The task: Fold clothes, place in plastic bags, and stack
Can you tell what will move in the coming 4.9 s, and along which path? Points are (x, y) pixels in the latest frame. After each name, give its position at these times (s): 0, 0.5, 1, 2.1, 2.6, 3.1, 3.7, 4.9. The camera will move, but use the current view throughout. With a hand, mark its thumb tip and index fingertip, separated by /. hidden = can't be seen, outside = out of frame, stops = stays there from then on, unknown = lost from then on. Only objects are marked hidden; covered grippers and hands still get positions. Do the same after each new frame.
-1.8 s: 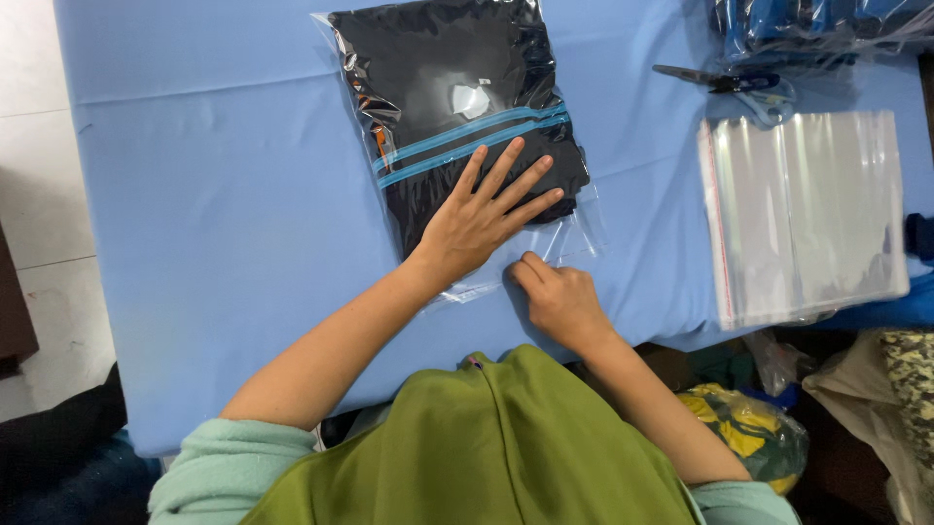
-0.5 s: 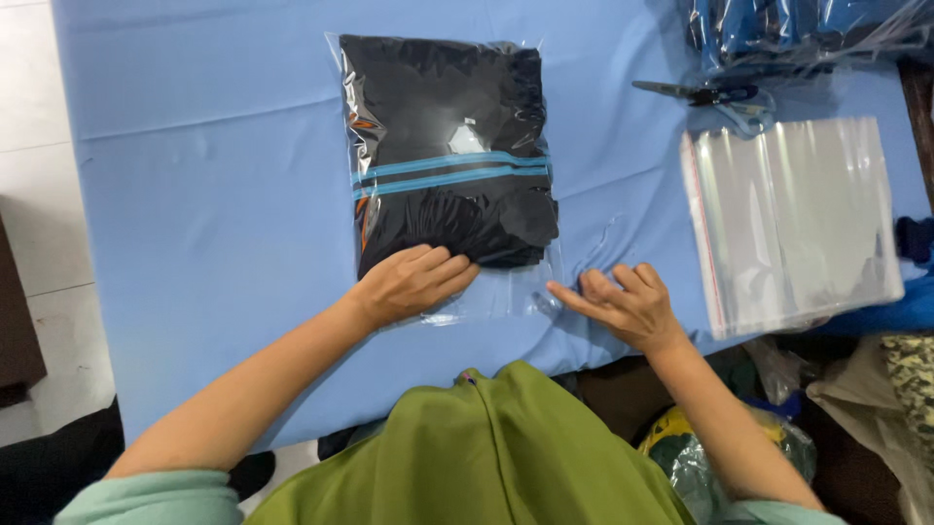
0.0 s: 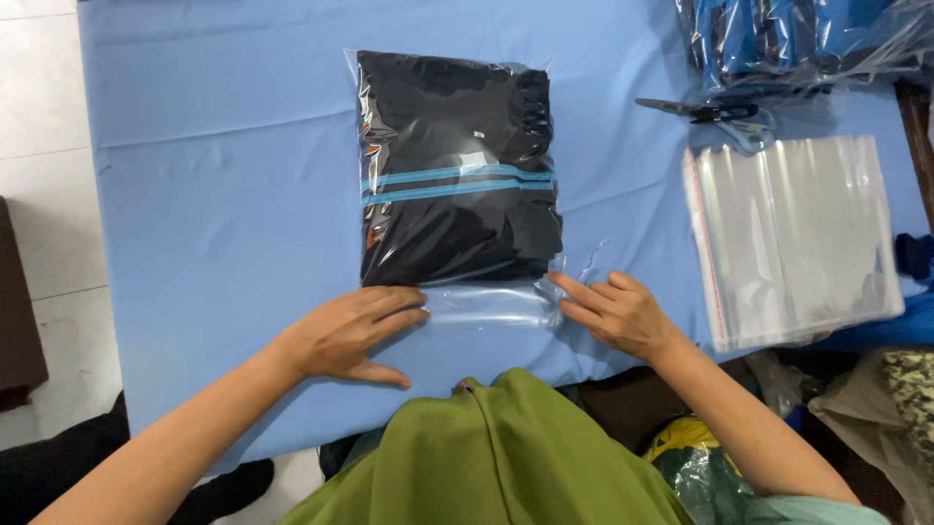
bagged blue shirt with striped dark trousers: (457, 172) (456, 172) (460, 171) (463, 180) (475, 193) (489, 257) (485, 261) (479, 247)
left hand: (419, 385)/(427, 320) (381, 321)/(383, 311) (383, 266)/(376, 285) (310, 233)/(302, 225) (288, 292)/(309, 260) (427, 307)/(388, 249) (482, 251)/(462, 186) (479, 228)/(443, 172)
right hand: (573, 308)/(568, 310) (563, 304)/(571, 310) (577, 257)/(573, 265) (563, 246)/(564, 234) (503, 261)/(528, 266) (721, 289)/(738, 263) (596, 212)/(628, 167) (518, 206)/(548, 160)

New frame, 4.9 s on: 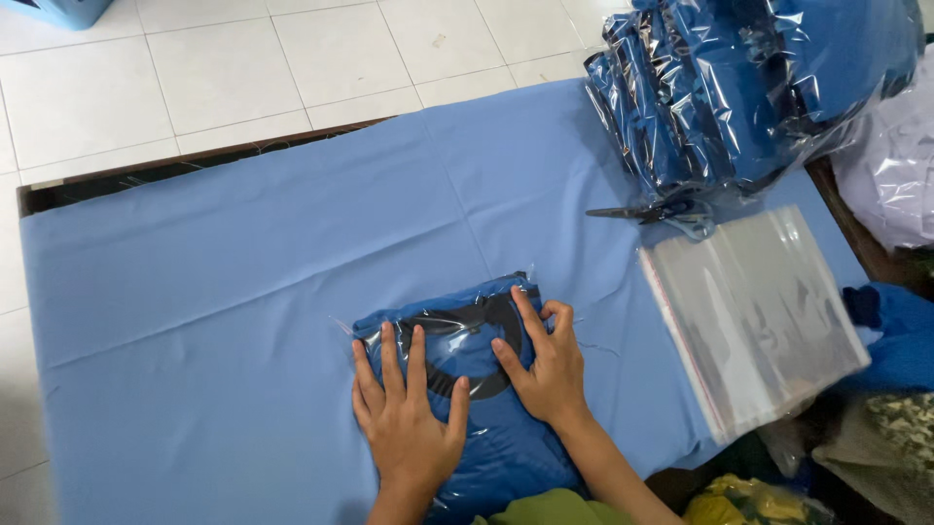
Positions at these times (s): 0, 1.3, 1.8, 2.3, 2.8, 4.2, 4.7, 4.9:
bagged blue shirt with striped dark trousers: (467, 405) (471, 419) (482, 412) (510, 260) (501, 235) (524, 336) stops
bunch of bagged blue shirts: (839, 55) (839, 55) (839, 55) (832, 8) (714, 76) (542, 177) (503, 167) (516, 175)
left hand: (464, 387)/(420, 338) (285, 473)/(240, 448) (429, 428)/(401, 413) (444, 267)/(427, 251) (382, 254)/(405, 227) (405, 221)/(403, 198) (489, 187)/(407, 181) (478, 202)/(427, 176)
right hand: (498, 350)/(519, 298) outside (682, 402)/(681, 360) (814, 80)/(875, 10) (763, 156)/(812, 115) (473, 301)/(532, 217) (553, 333)/(557, 182) (664, 178)/(757, 70)

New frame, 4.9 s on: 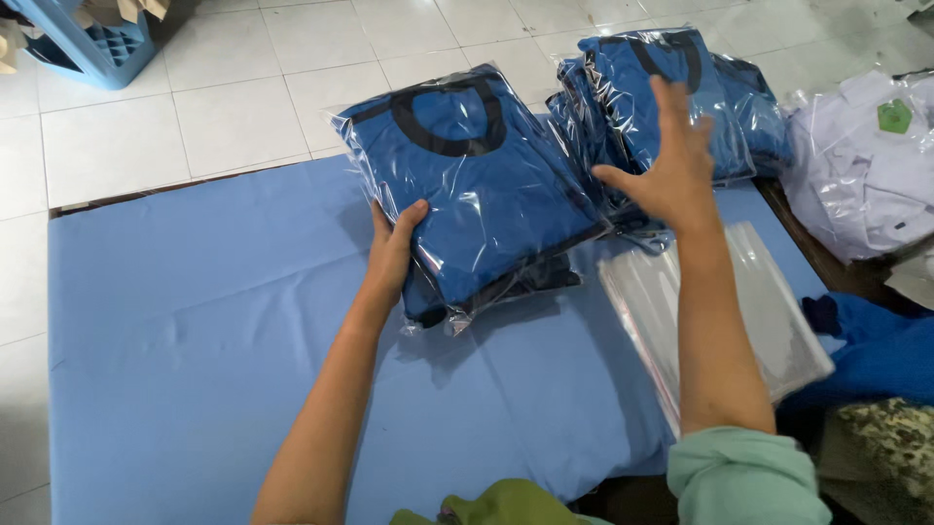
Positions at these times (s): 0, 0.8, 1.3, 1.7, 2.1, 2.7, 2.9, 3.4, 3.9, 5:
bunch of bagged blue shirts: (470, 190) (403, 200) (399, 198) (391, 190) (392, 191) (389, 191) (392, 192) (384, 188) hidden (484, 109)
bunch of bagged blue shirts: (664, 105) (522, 138) (503, 156) (502, 153) (505, 160) (504, 161) (505, 161) (496, 157) (517, 143) (581, 90)
scissors with light blue handles: (612, 236) (612, 236) (639, 238) (651, 239) (649, 237) (697, 226) (728, 262) (739, 276) stops
left hand: (426, 206)/(391, 191) (391, 206)/(398, 187) (428, 188)/(385, 187) (415, 186)/(383, 180) (416, 187)/(385, 184) (416, 189)/(387, 187) (418, 191)/(390, 187) (412, 203)/(380, 204) (429, 205)/(401, 192) (519, 132)/(468, 144)
right hand: (591, 186)/(655, 95) (436, 258)/(475, 183) (675, 191)/(668, 193) (596, 249)/(590, 240) (601, 244)/(599, 239) (663, 225)/(662, 220) (700, 259)/(703, 247) (665, 204)/(610, 193) (635, 204)/(603, 188) (679, 151)/(679, 161)

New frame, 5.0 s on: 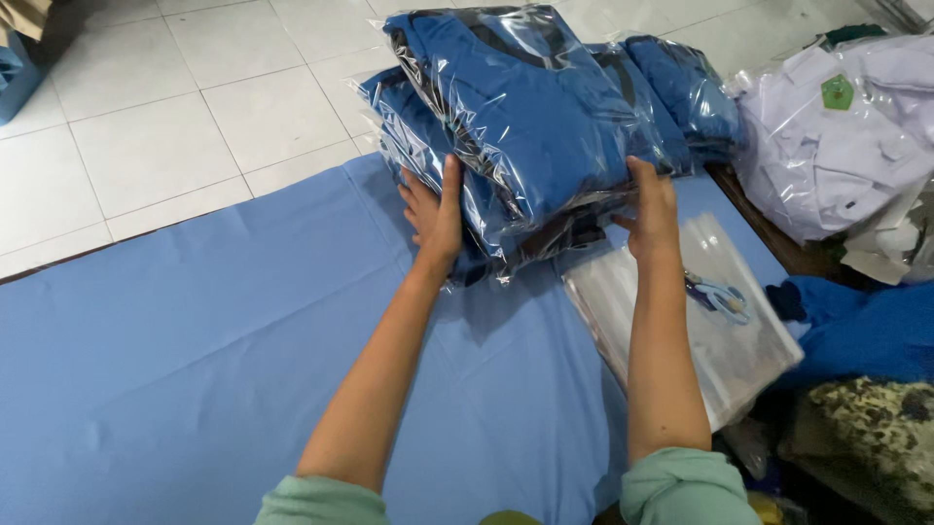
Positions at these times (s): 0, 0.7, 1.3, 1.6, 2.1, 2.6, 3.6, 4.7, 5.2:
bunch of bagged blue shirts: (416, 139) (409, 135) (409, 128) (406, 127) (402, 128) (403, 124) (402, 122) (410, 121) hidden
bunch of bagged blue shirts: (518, 124) (521, 128) (528, 126) (525, 128) (520, 129) (520, 130) (528, 120) (530, 122) (570, 201)
bagged blue shirt with striped dark trousers: hidden hidden hidden hidden (664, 202) (659, 208) (655, 196) (702, 200) (810, 323)
left hand: (457, 166)/(404, 176) (489, 163)/(394, 157) (496, 167)/(403, 154) (489, 168)/(402, 154) (486, 170)/(403, 153) (486, 166)/(401, 146) (488, 163)/(403, 151) (489, 152)/(386, 131) (548, 218)/(461, 121)
right hand: (635, 165)/(637, 171) (693, 137)/(662, 176) (664, 149)/(710, 171) (701, 138)/(720, 188) (692, 184)/(689, 189) (681, 208)/(674, 205) (679, 185)/(665, 187) (783, 191)/(768, 180) (906, 330)/(909, 335)

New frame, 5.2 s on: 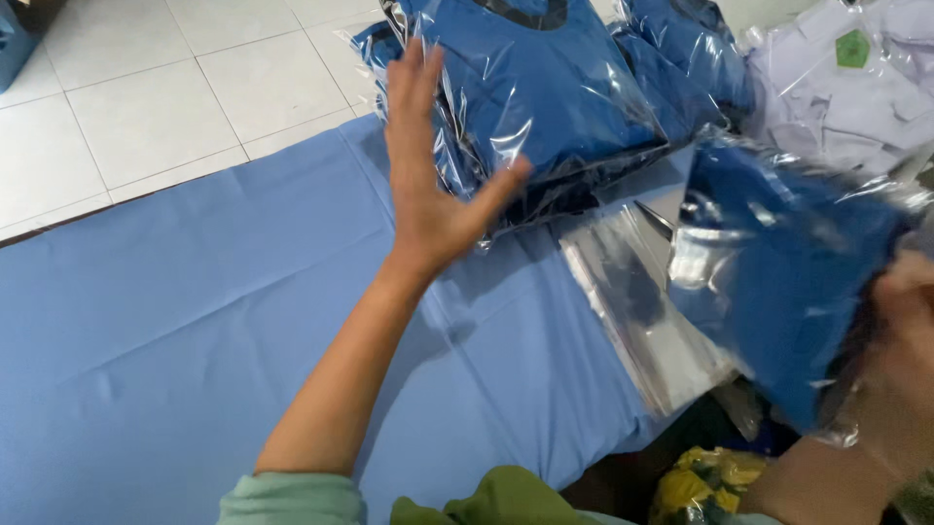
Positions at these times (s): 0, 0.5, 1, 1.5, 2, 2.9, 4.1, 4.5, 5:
bagged blue shirt with striped dark trousers: (795, 277) (569, 366) (566, 377) (567, 385) (567, 381) (562, 363) (580, 361) (638, 349) (933, 115)
left hand: (529, 168)/(436, 64) outside/(439, 492) (438, 506)/(435, 509) (421, 499)/(435, 488) (451, 449)/(447, 450) (454, 411)/(427, 380) (568, 482)/(586, 404) (641, 383)/(626, 282) (476, 92)/(380, 99)
right hand: (889, 281)/(891, 286) (492, 487)/(489, 460) outside outside outside (611, 466)/(618, 462) (574, 466)/(578, 426) (704, 434)/(683, 374) outside

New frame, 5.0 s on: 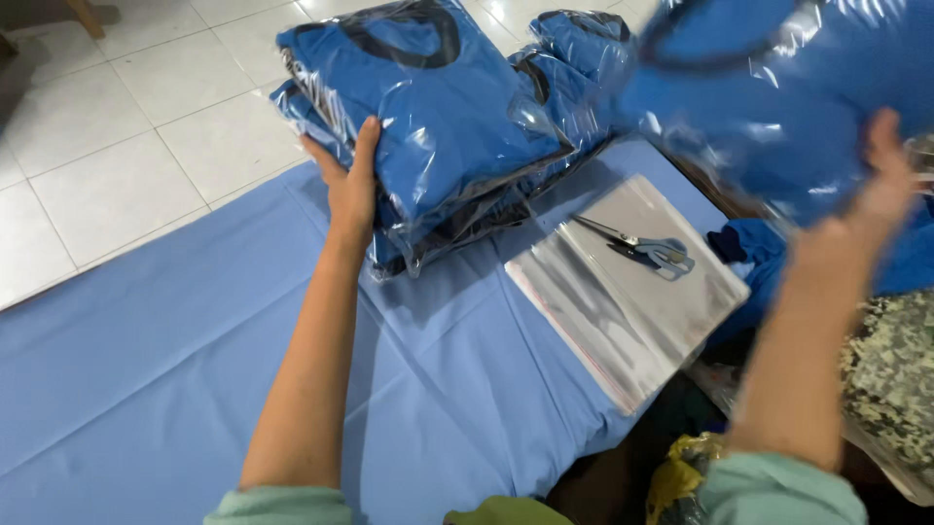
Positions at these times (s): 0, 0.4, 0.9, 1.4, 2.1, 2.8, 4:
bagged blue shirt with striped dark trousers: (781, 95) (423, 119) (417, 120) (415, 128) (421, 125) (420, 122) (423, 115)
bagged blue shirt with black collar: (584, 41) (584, 41) (584, 41) (584, 41) (577, 44) (599, 11) (550, 37)
left hand: (374, 128)/(301, 145) (357, 134)/(299, 142) (349, 145)/(296, 146) (352, 149)/(295, 147) (353, 168)/(301, 161) (351, 167)/(299, 159) (354, 141)/(290, 153)
right hand: (876, 116)/(851, 111) (574, 138)/(565, 135) (609, 108)/(582, 143) (581, 126)/(554, 147) (658, 72)/(629, 84) (640, 50)/(674, 48) (612, 79)/(607, 103)

